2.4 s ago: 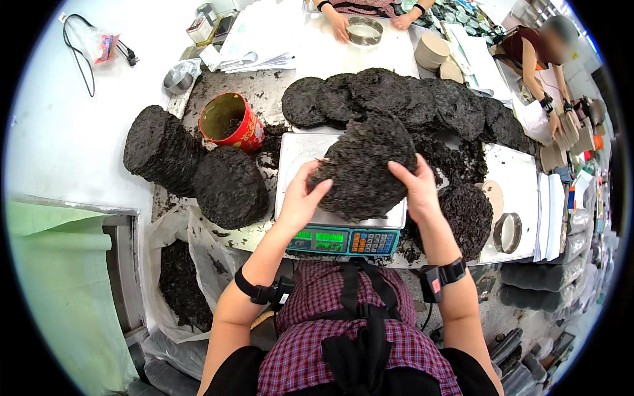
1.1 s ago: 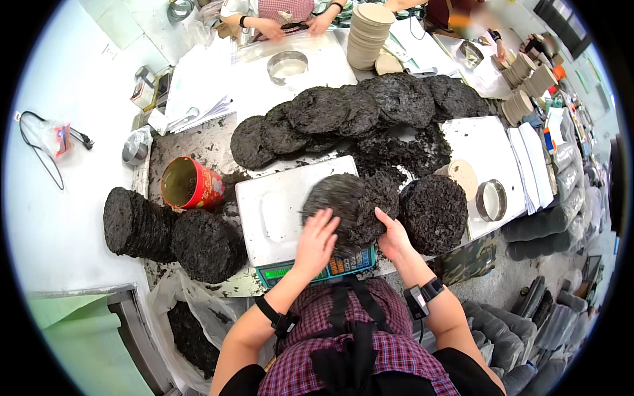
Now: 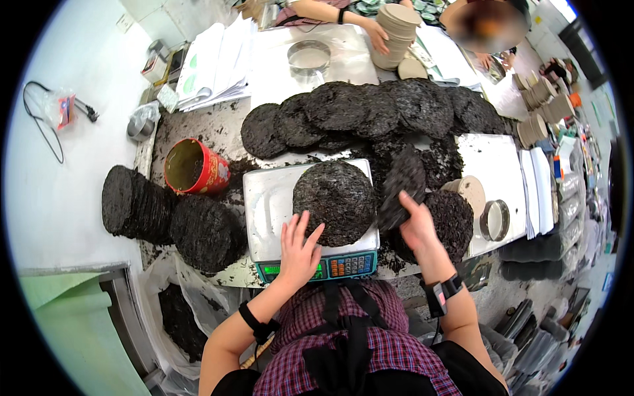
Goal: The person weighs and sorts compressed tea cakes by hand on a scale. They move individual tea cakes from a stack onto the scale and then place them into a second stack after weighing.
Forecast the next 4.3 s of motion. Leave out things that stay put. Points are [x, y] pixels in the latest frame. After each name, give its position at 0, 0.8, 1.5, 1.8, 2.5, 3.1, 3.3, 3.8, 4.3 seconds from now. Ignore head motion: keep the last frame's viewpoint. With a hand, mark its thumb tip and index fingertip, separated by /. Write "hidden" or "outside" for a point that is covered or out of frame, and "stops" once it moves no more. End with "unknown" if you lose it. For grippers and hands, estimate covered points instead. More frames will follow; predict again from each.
dark partial tea cake: [402, 185] [391, 157] [399, 169] [366, 197] [337, 210] [368, 199] [379, 196] [403, 186] hidden
dark round tea cake: [203, 233] [202, 237] [311, 214] [325, 215] [325, 215] [415, 156] [465, 120] [462, 113] [462, 113]
left hand: [321, 247]/[325, 226] [197, 252]/[181, 254] [308, 259]/[313, 238] [272, 250]/[261, 228] [334, 230]/[342, 209] [287, 209]/[270, 185] [188, 235]/[167, 238] [191, 252]/[178, 254] [192, 244]/[194, 236]
right hand: [402, 193]/[397, 186] [398, 157]/[397, 154] [411, 173]/[404, 170] [378, 199]/[380, 195] [348, 220]/[358, 214] [450, 170]/[444, 168] [483, 142]/[474, 138] [415, 174]/[403, 172] [402, 170]/[398, 167]

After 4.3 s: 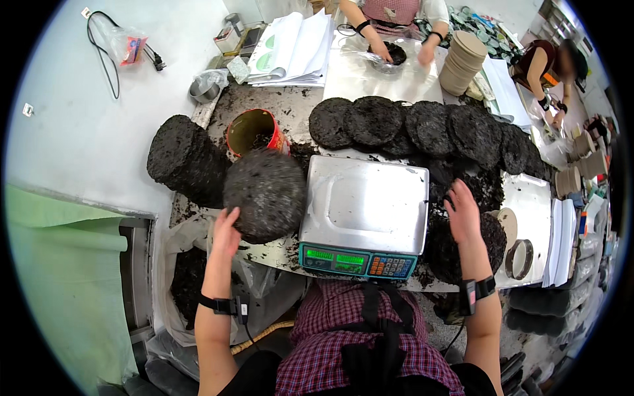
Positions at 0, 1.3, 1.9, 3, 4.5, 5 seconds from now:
dark round tea cake: [265, 196] [376, 201] [368, 217] [422, 211] [419, 218] [453, 217]
dark tea cake fragment: hidden hidden hidden [389, 220] [300, 197] hidden
left hand: [239, 209]/[242, 203] [335, 222]/[359, 220] [347, 210]/[354, 189] [370, 238]/[376, 212] [299, 188]/[282, 177] [321, 204]/[309, 187]
right hand: [457, 185]/[451, 182] [426, 177]/[410, 175] [369, 213]/[375, 211] [452, 211]/[437, 207] [454, 210]/[443, 208] [481, 218]/[468, 210]

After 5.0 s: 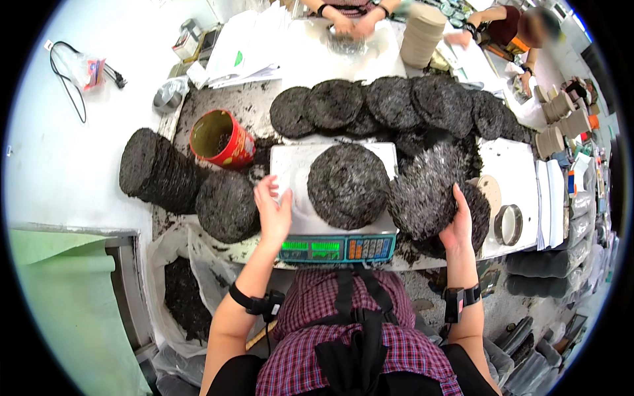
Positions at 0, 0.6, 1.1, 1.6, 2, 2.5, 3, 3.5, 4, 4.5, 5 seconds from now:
dark round tea cake: [428, 190] [367, 161] [410, 109] [429, 120] [409, 153] [327, 194] [328, 193] [329, 192] [439, 157] hidden hidden
dark round tea cake: [348, 186] [350, 189] [380, 117] [393, 102] stops
dark round tea cake: [226, 206] [226, 206] [228, 203] [221, 201] [318, 192] [318, 192] [318, 192] [318, 192] [318, 192] [331, 192] [475, 108]
left hand: [288, 194]/[273, 178] [215, 215]/[195, 227] [219, 223]/[200, 232] [194, 222]/[189, 222] [274, 198]/[253, 185] [287, 194]/[269, 172] [328, 210]/[327, 185] [321, 210]/[325, 188] [253, 200]/[240, 183] [235, 228]/[216, 226] [231, 227]/[210, 229]
right hand: [456, 187]/[442, 180] [383, 178]/[397, 170] [421, 127]/[421, 124] [438, 139]/[433, 137] [424, 169]/[419, 164] [355, 182]/[352, 179] [344, 189]/[348, 185] [351, 189]/[353, 186] [450, 148]/[449, 146] [361, 214]/[384, 184] [487, 139]/[484, 136]

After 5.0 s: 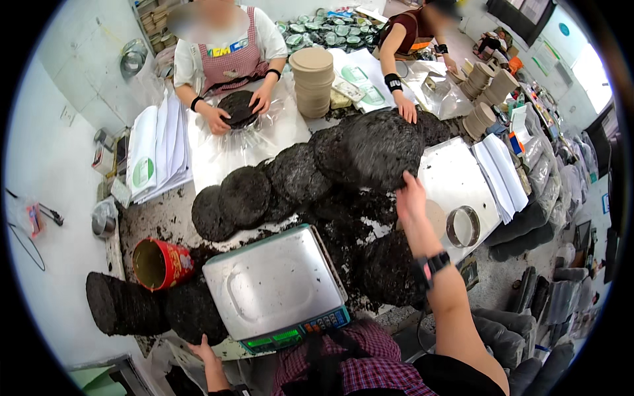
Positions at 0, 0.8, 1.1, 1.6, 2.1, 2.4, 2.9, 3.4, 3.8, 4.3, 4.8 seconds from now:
dark round tea cake: [381, 150] [400, 141] hidden hidden hidden hidden hidden hidden hidden hidden hidden
dark round tea cake: [194, 311] [189, 322] [275, 295] [275, 301] [311, 247] [314, 253] [271, 297] [278, 287] [272, 295] [390, 246] [341, 242]
dark round tea cake: hidden hidden hidden hidden [277, 276] [213, 288] [237, 250] [264, 210] [286, 178] stops
left hand: [204, 334]/[187, 339] [186, 340]/[177, 334] [290, 325]/[292, 312] [258, 314]/[240, 302] [262, 300]/[252, 289] [215, 314]/[205, 304] [233, 305]/[229, 289] [253, 292]/[238, 274] [266, 288]/[256, 269] [218, 314]/[200, 303] [225, 325]/[204, 313]
right hand: [405, 173]/[402, 168] [440, 254]/[441, 247] [427, 265]/[427, 257] [315, 318]/[298, 299] [337, 260]/[335, 249] [350, 251]/[350, 241] [304, 272]/[301, 261] [297, 270]/[295, 263] [288, 300]/[289, 292] [407, 253]/[399, 243] [355, 254]/[346, 246]

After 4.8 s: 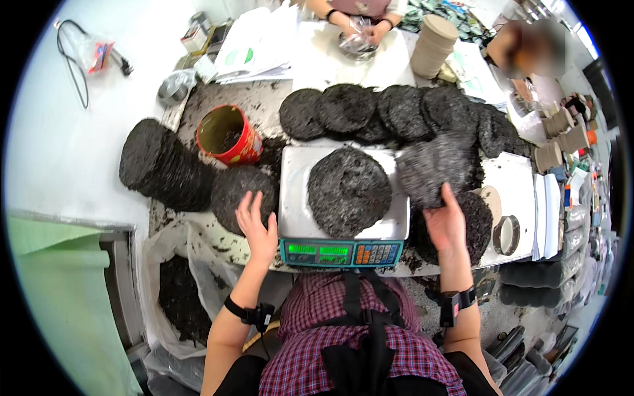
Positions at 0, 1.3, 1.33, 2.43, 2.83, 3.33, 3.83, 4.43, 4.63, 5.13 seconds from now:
dark round tea cake: [436, 171] [433, 158] [435, 160] [366, 193] [371, 178] [415, 194] [452, 132] [412, 182] [369, 206] hidden
dark round tea cake: [244, 200] [239, 203] [238, 203] [343, 176] [343, 176] [367, 181] [431, 103] stops
dark round tea cake: hidden hidden hidden [246, 201] [246, 201] [246, 201] [242, 206] [330, 188] [353, 193] [353, 193]
left hand: [274, 218]/[261, 195] [224, 218]/[206, 223] [221, 217]/[205, 221] [312, 200]/[310, 181] [351, 201]/[349, 179] [371, 205]/[371, 183] [231, 220]/[211, 233] [337, 238]/[337, 211] [306, 231]/[296, 212] [321, 208]/[307, 182]
right hand: [447, 185]/[435, 180] [445, 169]/[436, 167] [446, 171]/[437, 169] [394, 189]/[389, 182] [377, 186]/[376, 181] [420, 198]/[416, 193] [453, 137]/[449, 136] [420, 190]/[415, 184] [378, 200]/[390, 182] [402, 200]/[408, 192]

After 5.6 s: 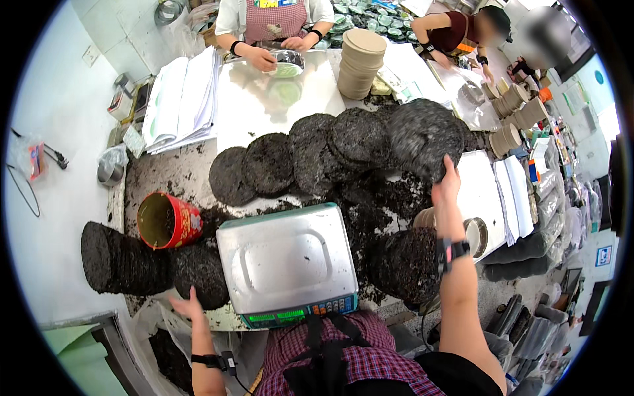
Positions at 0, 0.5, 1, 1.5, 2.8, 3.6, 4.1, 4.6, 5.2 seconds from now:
dark round tea cake: [201, 276] [200, 273] [200, 275] [196, 282] [291, 268] [274, 171] stops
dark round tea cake: hidden hidden hidden hidden [200, 285] [200, 272] [299, 271] [277, 274] [292, 261]
left hand: [190, 290]/[169, 294] [195, 286]/[176, 295] [205, 285]/[184, 288] [187, 295]/[181, 289] [283, 272]/[265, 252] [200, 291]/[178, 299] [280, 303]/[276, 284] [263, 279]/[259, 261] [293, 291]/[304, 276]
right hand: [447, 156]/[447, 153] [421, 205]/[421, 198] [368, 211]/[378, 183] [369, 211]/[380, 197] [334, 263]/[340, 249] [409, 227]/[413, 216] [434, 265]/[453, 255] [315, 320]/[306, 302] [321, 238]/[316, 230]

